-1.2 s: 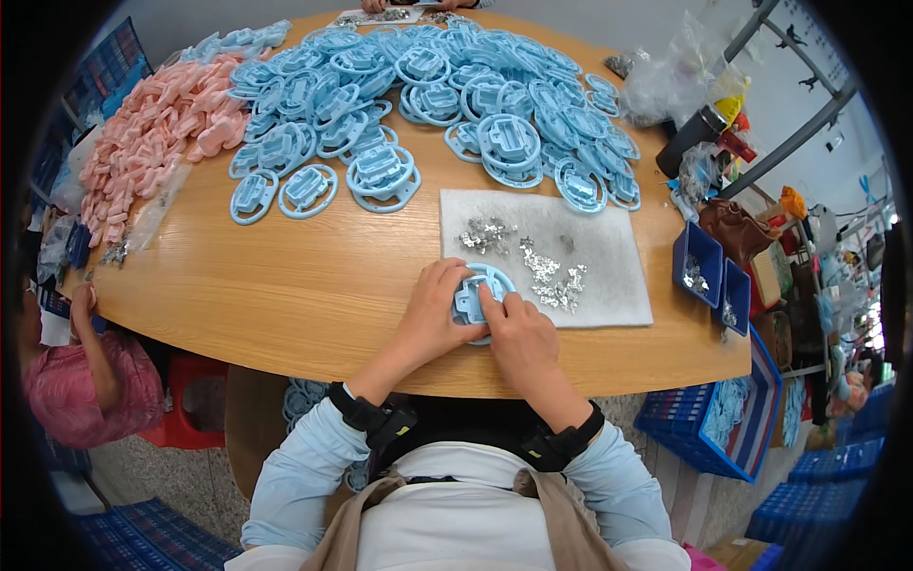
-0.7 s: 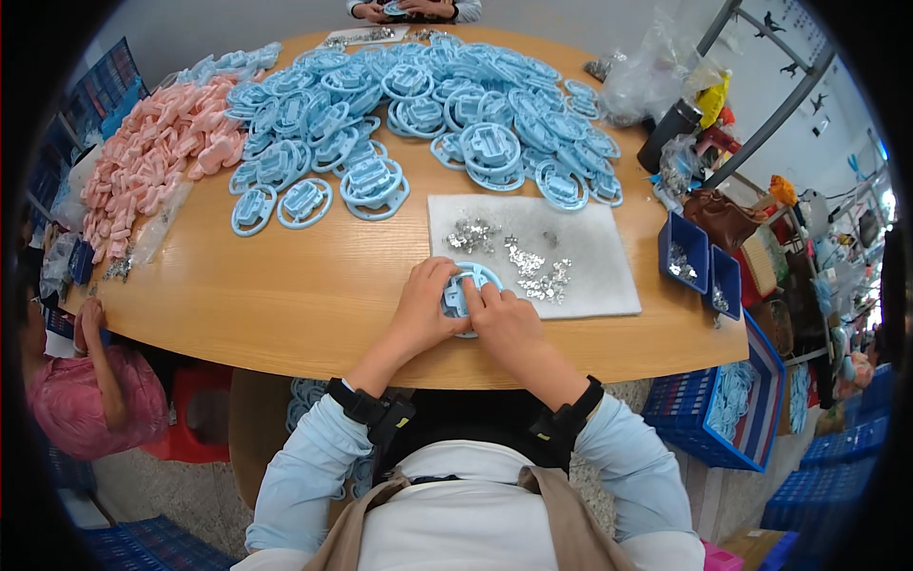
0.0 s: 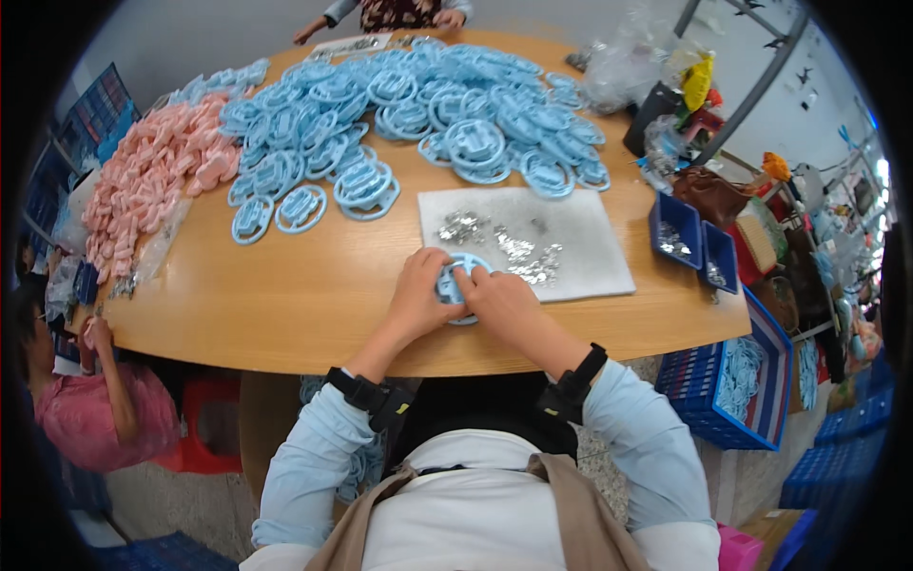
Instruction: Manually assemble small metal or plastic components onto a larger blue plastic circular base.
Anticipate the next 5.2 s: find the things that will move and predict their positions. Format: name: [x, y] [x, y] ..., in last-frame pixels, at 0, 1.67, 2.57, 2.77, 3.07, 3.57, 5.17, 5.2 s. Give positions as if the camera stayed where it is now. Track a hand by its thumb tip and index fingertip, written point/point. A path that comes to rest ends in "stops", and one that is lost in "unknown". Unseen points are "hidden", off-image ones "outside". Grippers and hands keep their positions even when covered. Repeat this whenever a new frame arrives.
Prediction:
light blue round plastic base: [462, 287] [463, 297] [463, 297] [463, 297] [463, 297] [465, 291] [387, 345] [381, 353]
thin metal pick tool: hidden [560, 235] [480, 269] [477, 270] [476, 262] [477, 271] hidden hidden
left hand: [466, 305]/[450, 261] [458, 280]/[445, 256] [459, 284]/[452, 257] [454, 270]/[453, 268] [454, 270]/[450, 270] [471, 315]/[459, 263] [377, 325]/[389, 319] [370, 333]/[381, 326]
right hand: [470, 306]/[458, 274] [558, 241]/[557, 236] [471, 270]/[468, 261] [464, 273]/[461, 263] [464, 274]/[464, 263] [476, 277]/[475, 268] [396, 334]/[391, 299] [388, 343]/[381, 308]

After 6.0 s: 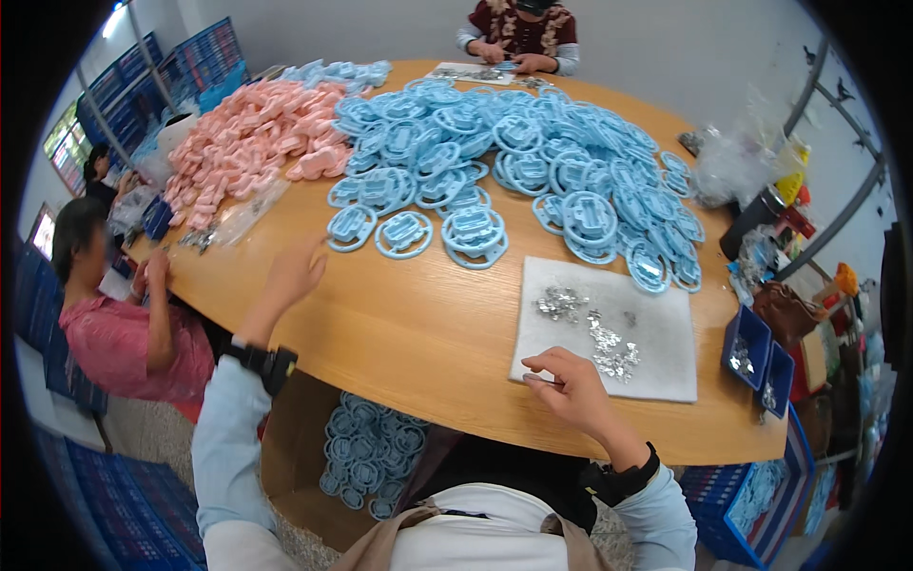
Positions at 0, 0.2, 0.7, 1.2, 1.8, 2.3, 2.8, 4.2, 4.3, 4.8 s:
light blue round plastic base: [351, 227] [351, 227] [365, 227] [365, 233] [379, 263] [533, 361] [529, 360] stops
thin metal pick tool: [542, 380] [590, 372] [573, 319] [553, 352] [568, 346] [585, 342] [542, 338] [537, 334] [535, 332] [516, 353]
left hand: [320, 260]/[322, 233] [332, 246]/[345, 208] [360, 251]/[353, 208] [363, 249]/[358, 213] [374, 278]/[367, 231] [530, 378]/[534, 320] [517, 384]/[519, 329] [518, 383]/[527, 334] stops
right hand: [531, 381]/[527, 366] [578, 371]/[578, 360] [572, 326]/[577, 326] [571, 362]/[575, 360] [575, 355]/[570, 349] [586, 348]/[586, 344] [541, 343]/[542, 335] [534, 340]/[536, 337] [532, 340]/[535, 332] [529, 357]/[535, 346]

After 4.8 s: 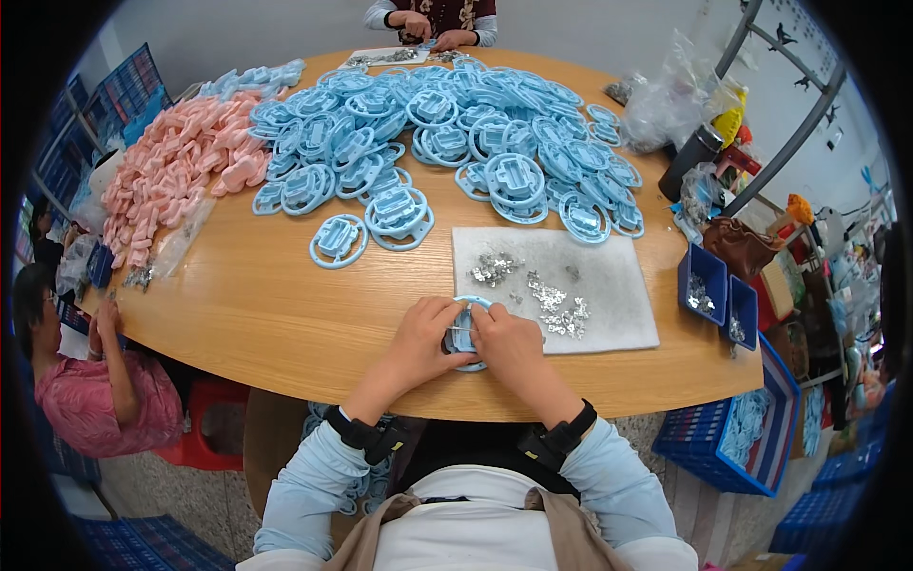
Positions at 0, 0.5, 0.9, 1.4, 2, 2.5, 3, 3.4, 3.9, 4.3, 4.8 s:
light blue round plastic base: [466, 333] [468, 332] [475, 331] [473, 332] [473, 330] [471, 332] [478, 328] [486, 348] [483, 352] [474, 359] [476, 314]
thin metal pick tool: [459, 328] [476, 305] hidden hidden hidden hidden hidden [508, 311] [518, 309] [536, 311] [555, 312]
left hand: [472, 357]/[465, 306] [477, 354]/[466, 304] [483, 353]/[466, 304] [479, 352]/[465, 305] [475, 350]/[465, 303] [474, 351]/[465, 306] [481, 349]/[466, 301] [494, 373]/[481, 315] [478, 335]/[484, 335] [464, 343]/[471, 342] [471, 342]/[478, 344]
right hand: [473, 330]/[478, 317] [475, 312]/[474, 292] [498, 346]/[487, 316] [490, 349]/[485, 317] [485, 346]/[480, 318] [483, 345]/[483, 323] [502, 321]/[506, 296] [494, 333]/[498, 306] [494, 337]/[498, 315] [483, 347]/[488, 323] [548, 311]/[547, 305]

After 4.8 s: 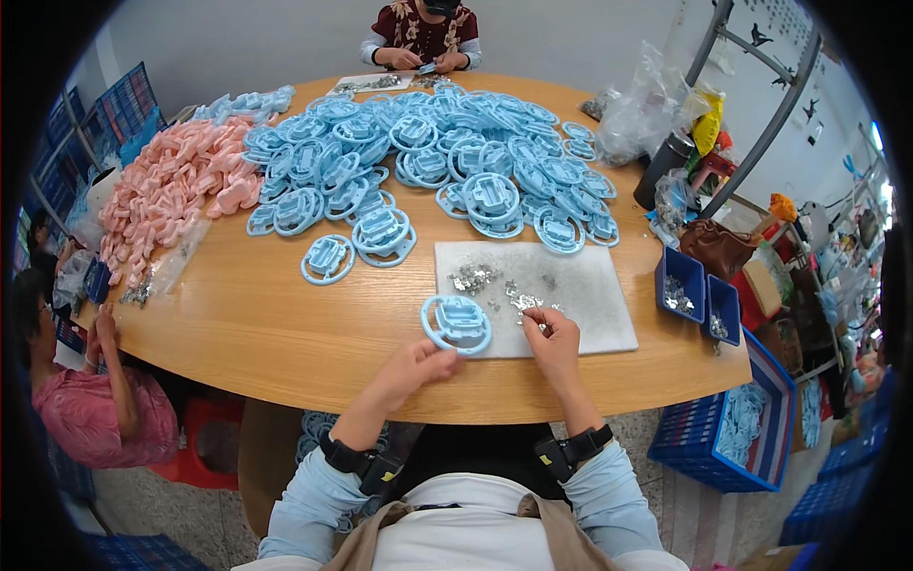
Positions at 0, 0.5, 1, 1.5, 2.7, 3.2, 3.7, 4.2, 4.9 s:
thin metal pick tool: [534, 320] [525, 324] [526, 321] [515, 326] [496, 329] [476, 328] [479, 321] [482, 319] [473, 310]
left hand: [453, 351]/[461, 353] [460, 368]/[466, 310] [467, 360]/[450, 311] [456, 365]/[447, 311] [463, 345]/[446, 311] [458, 329]/[452, 319] [455, 319]/[454, 317] [455, 316]/[454, 313] [466, 360]/[456, 307]
right hand: [526, 319]/[526, 313] [520, 324]/[518, 317] [521, 322]/[525, 320] [509, 328]/[510, 327] [491, 332]/[492, 326] [469, 330]/[468, 322] [463, 322]/[468, 318] [464, 318]/[466, 318] [471, 318]/[475, 315]

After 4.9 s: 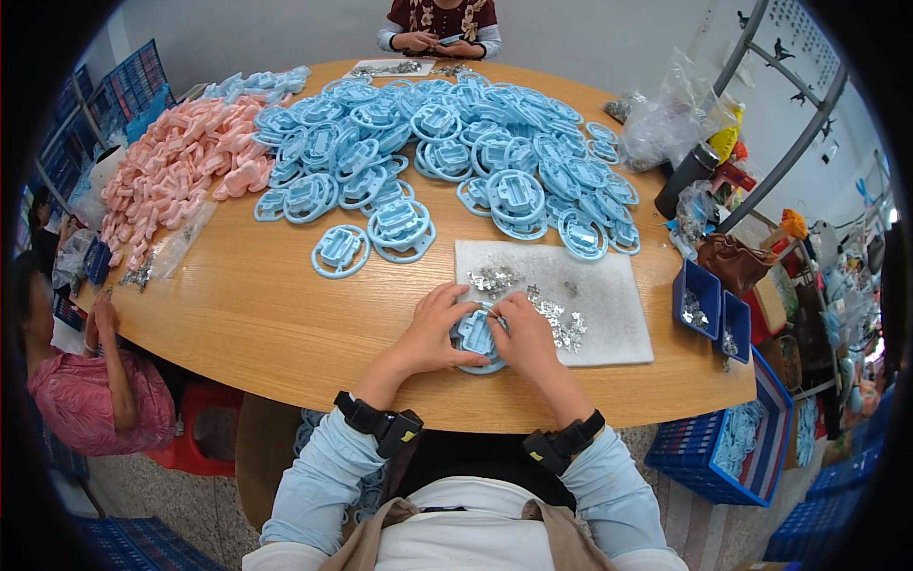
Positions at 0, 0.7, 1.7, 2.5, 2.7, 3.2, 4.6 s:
right hand: [490, 321]/[494, 318] [485, 324]/[486, 321] [483, 324]/[484, 320] [492, 334]/[485, 313] [486, 329]/[481, 311] [486, 319]/[488, 312] [498, 358]/[486, 324]

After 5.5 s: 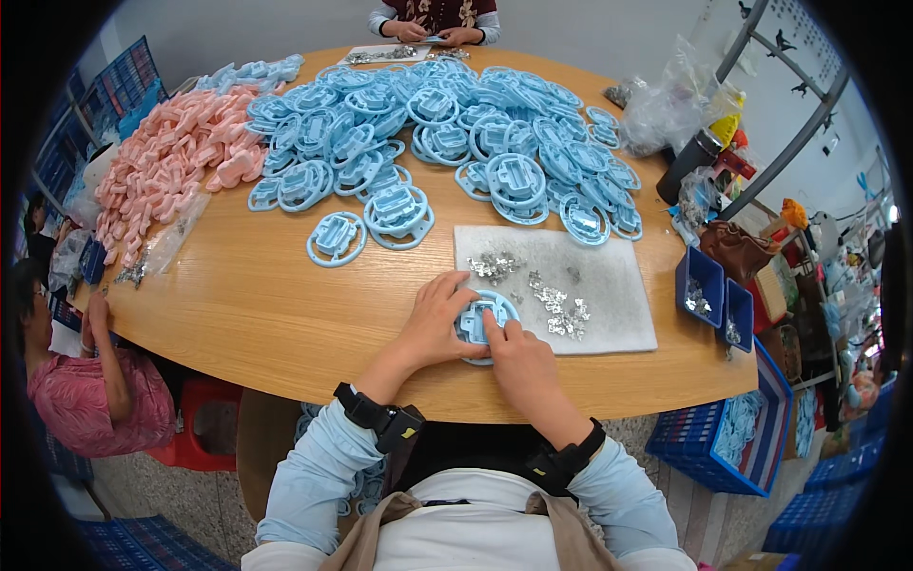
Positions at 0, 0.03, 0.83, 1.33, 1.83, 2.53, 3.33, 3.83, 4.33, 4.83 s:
thin metal pick tool: hidden hidden hidden hidden hidden [524, 301] [587, 307] [574, 311] [575, 308] [571, 297]
left hand: [483, 346]/[476, 299] [483, 345]/[475, 299] [487, 347]/[479, 295] [483, 348]/[480, 299] [490, 343]/[481, 293] [472, 311]/[481, 314] [475, 309]/[462, 276] [479, 347]/[469, 294] [484, 356]/[481, 305] [484, 349]/[481, 304]
right hand: [500, 351]/[492, 314] [500, 351]/[493, 314] [501, 343]/[489, 315] [498, 347]/[490, 314] [515, 317]/[516, 291] [513, 321]/[509, 296] [578, 306]/[579, 294] [567, 314]/[570, 304] [572, 313]/[571, 302] [561, 309]/[559, 300]

